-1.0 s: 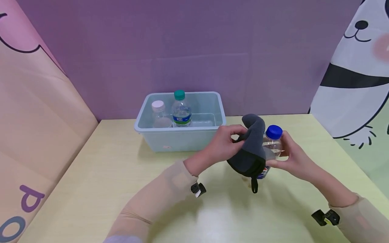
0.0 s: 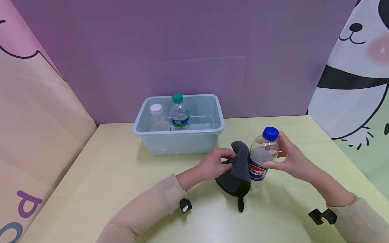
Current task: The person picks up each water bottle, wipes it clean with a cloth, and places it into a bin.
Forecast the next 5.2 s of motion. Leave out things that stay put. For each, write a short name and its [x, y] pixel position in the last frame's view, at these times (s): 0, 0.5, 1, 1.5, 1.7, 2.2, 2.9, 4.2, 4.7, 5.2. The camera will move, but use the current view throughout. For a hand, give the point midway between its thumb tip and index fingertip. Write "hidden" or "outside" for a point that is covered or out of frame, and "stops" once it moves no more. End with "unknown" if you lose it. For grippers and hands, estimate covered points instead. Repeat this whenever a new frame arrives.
dark gray cloth: [236, 172] [230, 165] [225, 160] [226, 158] [226, 158] [226, 156] [228, 151] [256, 149] [246, 163] [241, 170]
blue-capped Pepsi bottle: [260, 160] [259, 159] [258, 159] [259, 159] [259, 158] [262, 157] [262, 157] [270, 157] [265, 157] [264, 158]
left hand: [229, 163] [221, 156] [217, 151] [217, 150] [217, 150] [217, 148] [219, 143] [249, 139] [237, 153] [234, 162]
right hand: [256, 149] [255, 146] [260, 142] [258, 143] [259, 142] [259, 139] [262, 141] stops

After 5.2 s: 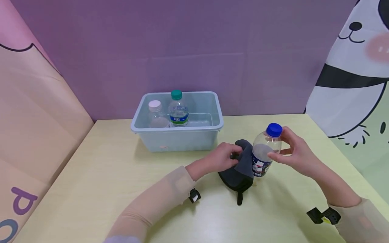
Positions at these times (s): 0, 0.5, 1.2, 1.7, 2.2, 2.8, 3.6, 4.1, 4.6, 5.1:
dark gray cloth: [240, 168] [248, 150] [247, 152] [245, 162] [259, 140] [245, 162] [233, 166] [229, 163] [229, 158] [231, 154]
left hand: [233, 159] [241, 140] [239, 145] [236, 151] [249, 132] [236, 152] [225, 158] [221, 155] [220, 151] [221, 147]

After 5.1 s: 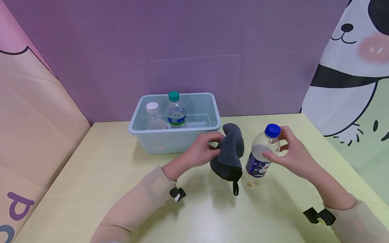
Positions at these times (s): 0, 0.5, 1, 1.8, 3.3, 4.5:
dark gray cloth: [229, 154] [241, 143] [256, 145] [245, 163] [253, 147] [248, 152]
blue-capped Pepsi bottle: [261, 157] [262, 155] [267, 156] [264, 155] [269, 156] [268, 155]
left hand: [219, 147] [231, 136] [249, 135] [236, 153] [247, 137] [240, 142]

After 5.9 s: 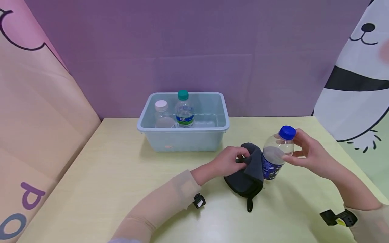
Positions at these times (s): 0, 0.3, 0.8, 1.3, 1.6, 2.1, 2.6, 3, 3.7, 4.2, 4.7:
dark gray cloth: [247, 173] [245, 171] [242, 167] [239, 162] [238, 158] [239, 158] [239, 156] [238, 153] [252, 141] [264, 146] [249, 171]
left hand: [241, 162] [237, 160] [234, 156] [230, 151] [229, 147] [230, 146] [230, 144] [229, 142] [246, 129] [257, 135] [242, 159]

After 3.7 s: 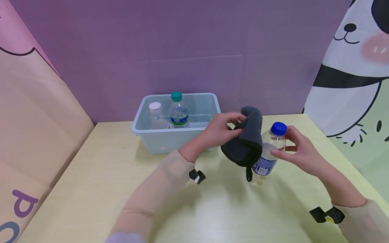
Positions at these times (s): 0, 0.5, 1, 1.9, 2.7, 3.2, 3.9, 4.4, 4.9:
dark gray cloth: [246, 139] [257, 144] [244, 169] [259, 142] [242, 170] [250, 156] [255, 145] [245, 164] [237, 161]
left hand: [239, 127] [250, 133] [237, 157] [253, 131] [236, 160] [241, 145] [248, 136] [237, 153] [228, 150]

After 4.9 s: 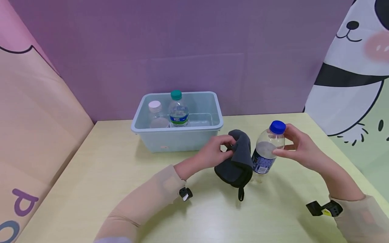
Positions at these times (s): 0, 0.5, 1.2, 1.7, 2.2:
dark gray cloth: [237, 161] [223, 162] [208, 165] [196, 165] [189, 162]
blue-capped Pepsi bottle: [265, 153] [265, 154] [264, 153] [264, 133] [259, 106]
left hand: [228, 150] [214, 152] [199, 154] [187, 154] [180, 152]
right hand: [265, 141] [265, 141] [264, 139] [263, 117] [259, 86]

